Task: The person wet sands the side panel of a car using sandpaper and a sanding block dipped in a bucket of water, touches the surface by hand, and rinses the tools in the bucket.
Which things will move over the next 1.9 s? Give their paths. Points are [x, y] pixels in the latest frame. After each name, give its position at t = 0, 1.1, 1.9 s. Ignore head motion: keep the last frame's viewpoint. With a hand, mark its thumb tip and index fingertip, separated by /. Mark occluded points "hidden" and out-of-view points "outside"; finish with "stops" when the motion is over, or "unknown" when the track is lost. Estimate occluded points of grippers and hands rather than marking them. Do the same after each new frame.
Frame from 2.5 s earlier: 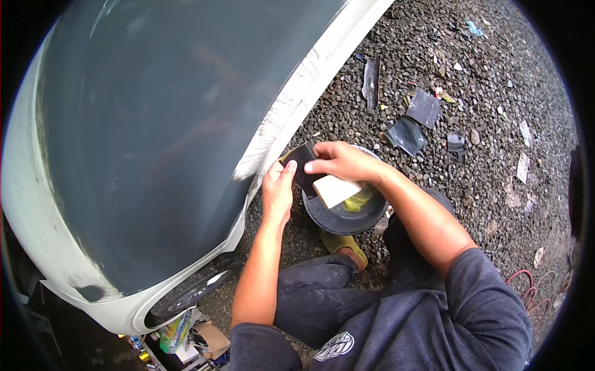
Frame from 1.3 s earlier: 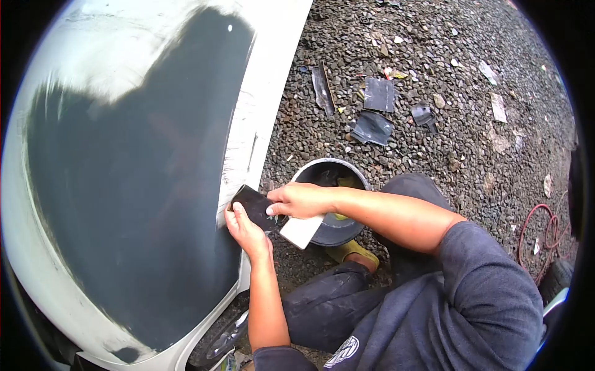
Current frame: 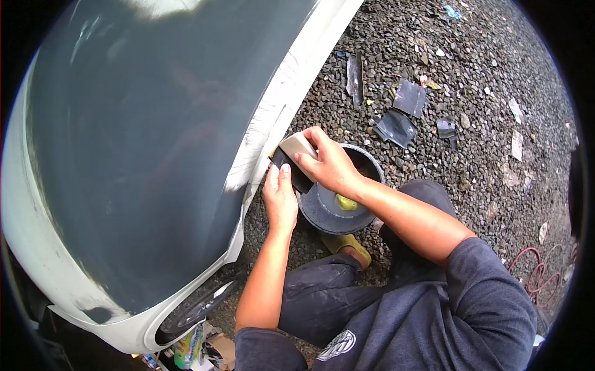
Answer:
white sanding block: [299, 151] [339, 103] [382, 166]
long black sandpaper sheet: [290, 171] [324, 117] [356, 180]
yellow and grey cloth: [347, 200] [347, 200] [271, 163]
left hand: [284, 165]/[287, 156] [326, 162]/[328, 155] [160, 168]/[205, 142]
right hand: [298, 155]/[304, 138] [323, 103]/[327, 100] [370, 160]/[376, 163]

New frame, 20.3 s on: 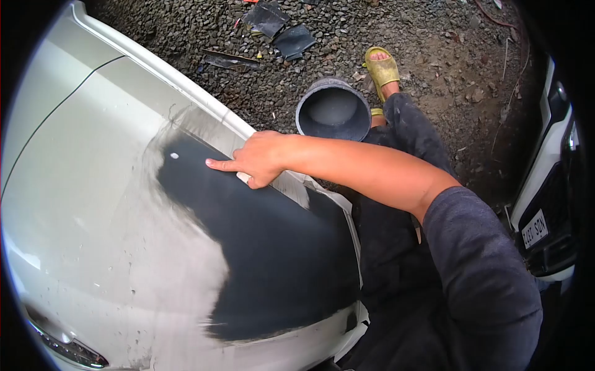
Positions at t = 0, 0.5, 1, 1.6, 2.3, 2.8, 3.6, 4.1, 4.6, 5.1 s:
white sanding block: hidden hidden hidden [379, 160] [433, 217] [386, 120] [344, 120] [330, 123] [331, 121] [362, 90]
long black sandpaper sheet: hidden hidden hidden hidden [419, 209] [385, 121] [348, 112] [327, 114] [328, 110] [349, 76]
yellow and grey cloth: hidden hidden hidden outside [270, 311] [362, 120] [323, 118] [310, 123] [312, 121] [325, 86]
folded black sandpaper with tan backing: hidden hidden hidden hidden hidden hidden hidden [327, 144] [326, 134] [324, 51]

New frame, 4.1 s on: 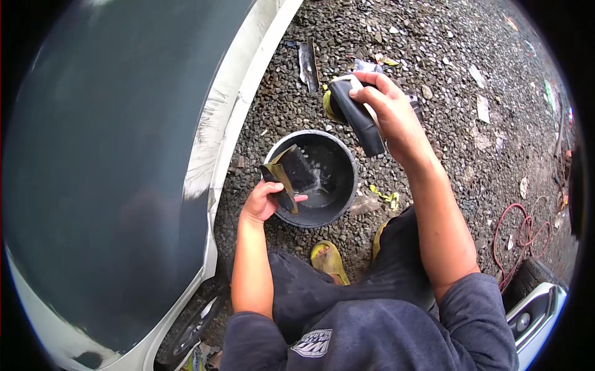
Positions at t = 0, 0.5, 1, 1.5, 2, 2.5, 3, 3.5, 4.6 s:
white sanding block: [365, 106] [369, 105] [441, 103] [411, 96] [401, 84] [397, 86] [400, 83] [322, 156] [306, 184]
long black sandpaper sheet: [357, 117] [362, 115] [424, 103] [391, 98] [384, 89] [381, 89] [384, 87] [318, 166] hidden
yellow and grey cloth: [332, 104] [335, 105] [399, 84] [371, 84] [364, 77] [361, 78] [363, 76] hidden hidden
folded black sandpaper with tan backing: [286, 176] [292, 176] [377, 126] stops
worn black sandpaper piece: hidden hidden hidden [326, 181] [297, 176] [296, 168] [338, 135] [387, 115] [387, 115]
left hand: [281, 185]/[291, 165] [289, 171]/[292, 163] [316, 152]/[306, 155] [334, 187]/[327, 174] [288, 164]/[286, 159] [281, 160]/[289, 155] [328, 124]/[337, 126] [291, 174]/[291, 164] [287, 264]/[290, 257]
right hand: [355, 90]/[352, 79] [360, 87]/[360, 73] [433, 78]/[426, 65] [398, 73]/[396, 60] [389, 64]/[387, 56] [385, 65]/[384, 56] [389, 62]/[388, 54] [312, 153]/[312, 138] [394, 247]/[400, 233]

